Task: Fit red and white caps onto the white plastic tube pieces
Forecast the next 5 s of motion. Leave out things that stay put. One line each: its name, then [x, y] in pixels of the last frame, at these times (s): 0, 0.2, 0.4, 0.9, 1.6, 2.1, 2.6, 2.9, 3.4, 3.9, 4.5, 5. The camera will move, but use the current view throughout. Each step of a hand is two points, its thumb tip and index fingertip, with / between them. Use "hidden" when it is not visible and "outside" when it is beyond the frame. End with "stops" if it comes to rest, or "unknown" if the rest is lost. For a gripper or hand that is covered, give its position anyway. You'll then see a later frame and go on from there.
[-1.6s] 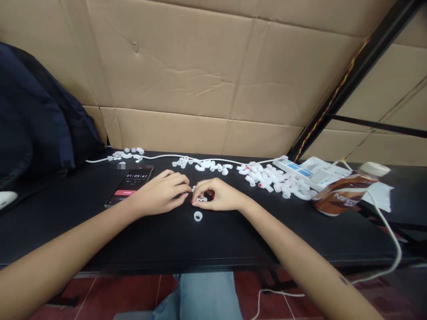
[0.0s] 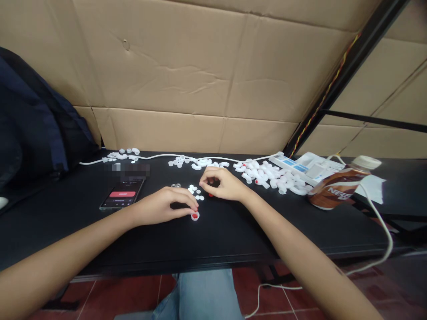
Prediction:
white plastic screw cap: [195, 217] [195, 217] [195, 217] [195, 217] [195, 217] [195, 217] [195, 217] [195, 217] [195, 217] [195, 217] [196, 215] [193, 205]
small white disc: hidden [193, 198] [193, 198] [194, 206] [196, 213] [196, 214] [195, 215] [195, 215] hidden hidden hidden hidden
curved white tube piece: hidden hidden hidden hidden hidden hidden hidden hidden hidden hidden [222, 170] [210, 167]
left hand: [194, 213]/[199, 214] [188, 207]/[191, 208] [187, 207]/[191, 208] [192, 210]/[194, 211] [195, 216]/[199, 218] [190, 220]/[197, 220] [180, 191]/[183, 190] [180, 195]/[181, 196] [193, 213]/[197, 215] [194, 218]/[199, 220] [194, 219]/[196, 220] [192, 209]/[197, 204]
right hand: [205, 184]/[202, 188] [204, 184]/[203, 186] [204, 184]/[203, 186] [205, 183]/[203, 186] [204, 183]/[203, 186] [205, 183]/[203, 186] [206, 182]/[204, 186] [205, 182]/[204, 186] [206, 182]/[204, 184] [214, 175]/[212, 177] [226, 172]/[222, 171] [210, 170]/[209, 171]

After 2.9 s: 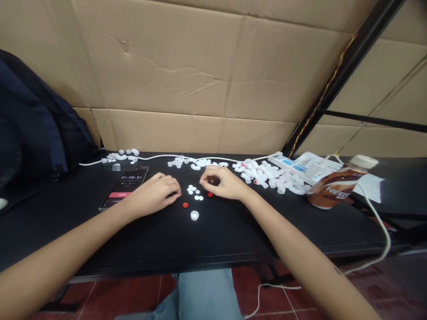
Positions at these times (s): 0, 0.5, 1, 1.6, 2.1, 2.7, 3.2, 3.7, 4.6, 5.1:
white plastic screw cap: [194, 215] [194, 215] [194, 215] [195, 215] [192, 205] [188, 192] stops
curved white tube piece: hidden hidden hidden [221, 170] [209, 168] [193, 190] stops
left hand: [179, 195]/[180, 197] [192, 213]/[196, 215] [193, 218]/[198, 220] [193, 219]/[195, 220] [191, 209]/[196, 205] [189, 196]/[192, 192] stops
right hand: [204, 183]/[203, 186] [205, 182]/[203, 185] [213, 175]/[211, 177] [225, 173]/[222, 171] [209, 170]/[208, 171] [194, 192]/[193, 190] [193, 193]/[191, 191] [194, 189]/[193, 188] stops

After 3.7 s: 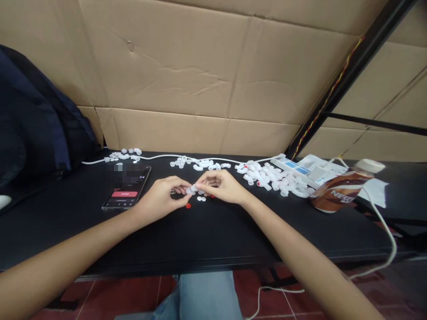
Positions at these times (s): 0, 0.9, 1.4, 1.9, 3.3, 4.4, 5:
curved white tube piece: [194, 188] [195, 189] [194, 188] [195, 189] [196, 192] [197, 191] [200, 197]
left hand: [189, 196]/[193, 190] [188, 196]/[194, 190] [189, 197]/[194, 191] [189, 196]/[195, 190] [190, 187]/[189, 191] [191, 188]/[191, 189] [193, 194]/[192, 195]

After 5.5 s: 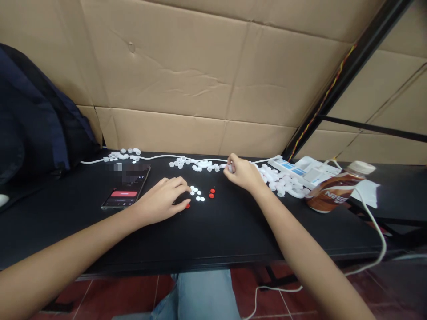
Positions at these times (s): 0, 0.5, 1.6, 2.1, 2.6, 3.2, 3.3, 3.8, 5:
white plastic screw cap: hidden hidden [198, 198] [195, 209] stops
small white disc: hidden hidden hidden [199, 198] [199, 198] [191, 199] [189, 200] [196, 208] [193, 208]
left hand: [189, 200]/[192, 193] [187, 198]/[188, 196] [194, 202]/[200, 206] [189, 207]/[192, 209] [194, 210]/[199, 210] [188, 202]/[194, 203] [189, 203]/[190, 205] [194, 211]/[200, 209] [191, 210]/[196, 208]
right hand: [229, 169]/[229, 165] [251, 165]/[255, 166] [231, 163]/[234, 169] [229, 164]/[232, 170] [228, 166]/[231, 170] stops

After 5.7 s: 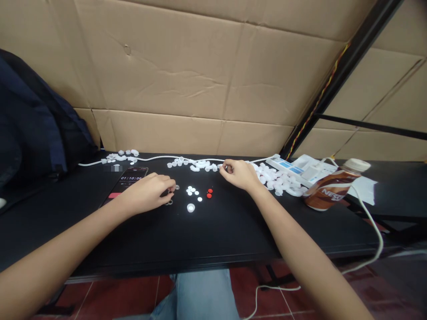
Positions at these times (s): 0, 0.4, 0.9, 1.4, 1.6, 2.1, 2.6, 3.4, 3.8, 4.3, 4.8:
white plastic screw cap: [190, 208] [190, 208] [190, 208] [190, 209] [190, 208] [189, 209] [187, 199] [185, 192] stops
curved white tube piece: hidden hidden hidden [215, 168] [216, 170] [220, 180] [217, 178] [192, 190] [192, 191] [191, 192] [191, 197]
left hand: [174, 193]/[173, 194] [190, 210]/[195, 211] [190, 212]/[193, 212] [189, 212]/[191, 214] [189, 212]/[191, 214] [189, 215]/[195, 207] [187, 204]/[192, 199] [187, 196]/[188, 192] stops
right hand: [222, 168]/[225, 173] [222, 169]/[224, 173] [222, 169]/[224, 173] [220, 172]/[216, 167] [219, 172]/[216, 171] [218, 175]/[222, 179] [215, 179]/[218, 177] [193, 196]/[188, 190] [191, 196]/[189, 192] stops

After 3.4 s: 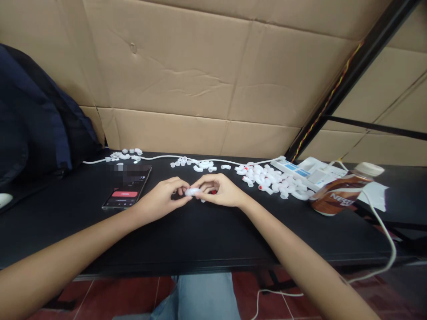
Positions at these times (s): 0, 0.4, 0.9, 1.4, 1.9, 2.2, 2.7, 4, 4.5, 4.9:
curved white tube piece: [195, 191] [195, 192] [194, 193] [195, 197] [198, 193] [195, 190] [195, 190] [195, 190] [199, 199] [225, 169]
left hand: [190, 197]/[191, 193] [190, 197]/[191, 193] [189, 196]/[190, 193] [188, 195]/[190, 192] [189, 193]/[196, 192] [190, 190]/[194, 184] [191, 193]/[191, 184] [190, 194]/[192, 191] [190, 197]/[190, 196] [189, 194]/[190, 182]
right hand: [197, 197]/[191, 190] [195, 197]/[193, 193] [195, 198]/[192, 193] [194, 198]/[194, 194] [196, 195]/[196, 191] [196, 194]/[195, 190] [196, 194]/[194, 189] [195, 195]/[193, 190] [196, 192]/[196, 190] [220, 173]/[218, 168]

